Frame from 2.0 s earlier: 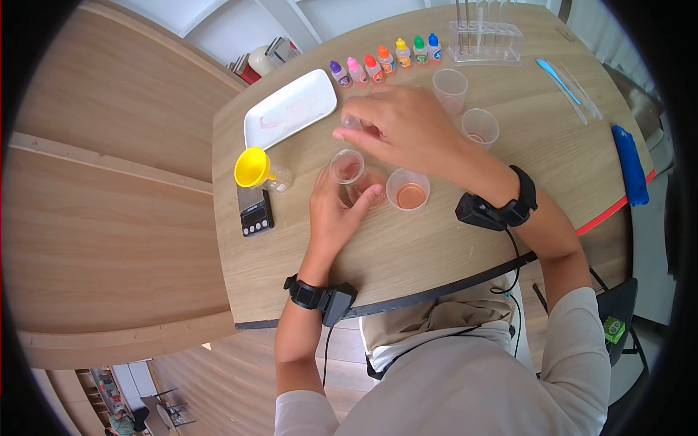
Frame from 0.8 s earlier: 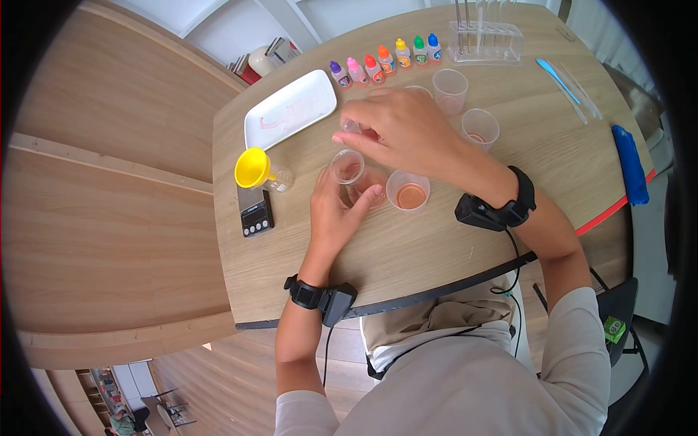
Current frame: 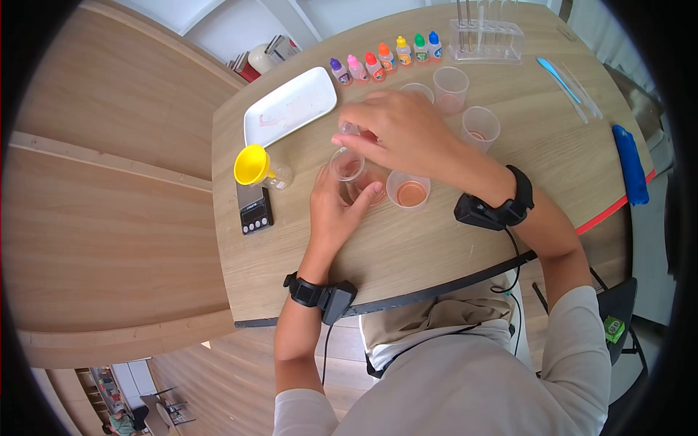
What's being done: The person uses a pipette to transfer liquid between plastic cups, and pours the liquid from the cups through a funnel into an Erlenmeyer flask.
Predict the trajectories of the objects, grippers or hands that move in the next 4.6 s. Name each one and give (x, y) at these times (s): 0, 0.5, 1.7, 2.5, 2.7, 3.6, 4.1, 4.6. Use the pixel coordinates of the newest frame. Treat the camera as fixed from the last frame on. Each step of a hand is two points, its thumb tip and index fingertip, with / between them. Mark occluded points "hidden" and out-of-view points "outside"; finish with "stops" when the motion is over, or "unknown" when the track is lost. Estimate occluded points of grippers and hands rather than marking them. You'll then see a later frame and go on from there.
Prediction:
clear plastic pipette: (349, 131) (348, 137) (347, 142) (348, 125) (347, 129) (343, 150) stops
right hand: (339, 144)/(354, 128) (338, 147)/(355, 135) (338, 151)/(349, 138) (337, 134)/(353, 122) (336, 139)/(351, 125) (336, 158)/(349, 147) stops

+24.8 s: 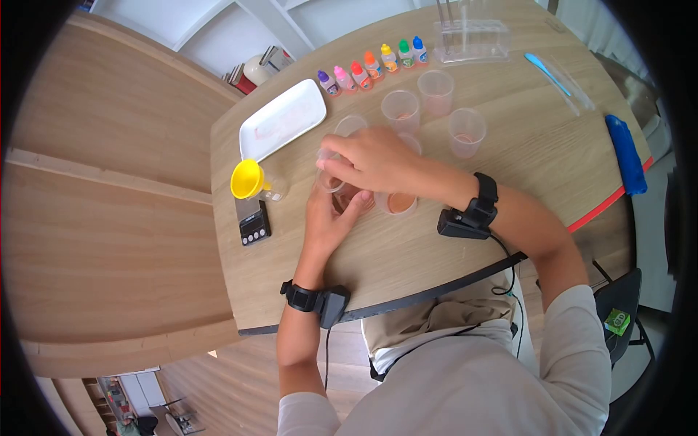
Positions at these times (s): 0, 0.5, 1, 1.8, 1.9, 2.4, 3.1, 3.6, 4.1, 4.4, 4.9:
clear plastic pipette: (328, 157) (323, 162) (323, 163) (337, 140) (345, 125) (362, 101) (379, 145) (376, 146) (361, 109) (358, 109) (367, 86)
left hand: (367, 193)/(348, 164) (357, 203)/(343, 177) (355, 200)/(344, 181) (367, 196)/(344, 165) stops
right hand: (322, 165)/(334, 157) (324, 169)/(337, 159) (325, 169)/(337, 158) (332, 147)/(340, 139) (337, 134)/(345, 127) (349, 90)/(372, 96) (367, 122)/(380, 124) (366, 134)/(388, 131) (353, 98)/(364, 99) (348, 99)/(365, 99) (353, 60)/(368, 75)

